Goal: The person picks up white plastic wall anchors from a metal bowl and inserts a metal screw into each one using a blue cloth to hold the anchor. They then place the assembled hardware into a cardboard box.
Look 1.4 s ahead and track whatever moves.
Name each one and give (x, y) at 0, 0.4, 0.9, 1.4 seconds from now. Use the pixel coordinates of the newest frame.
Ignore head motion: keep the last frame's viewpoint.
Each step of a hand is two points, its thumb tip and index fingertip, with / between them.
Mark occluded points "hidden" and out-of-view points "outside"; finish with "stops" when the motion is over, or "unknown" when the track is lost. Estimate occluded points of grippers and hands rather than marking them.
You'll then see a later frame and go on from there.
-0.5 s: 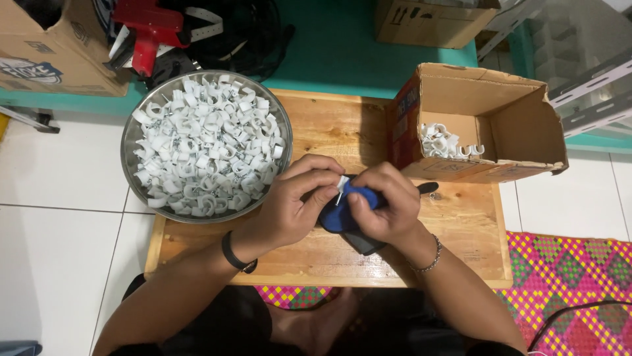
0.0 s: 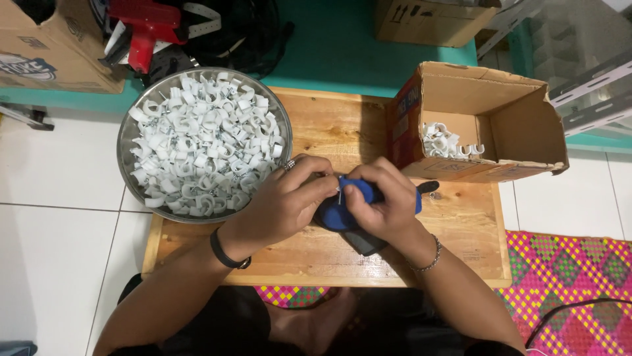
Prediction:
right hand: (347, 184)/(349, 178) (337, 193)/(342, 187) (343, 196)/(346, 190) (355, 180)/(354, 175)

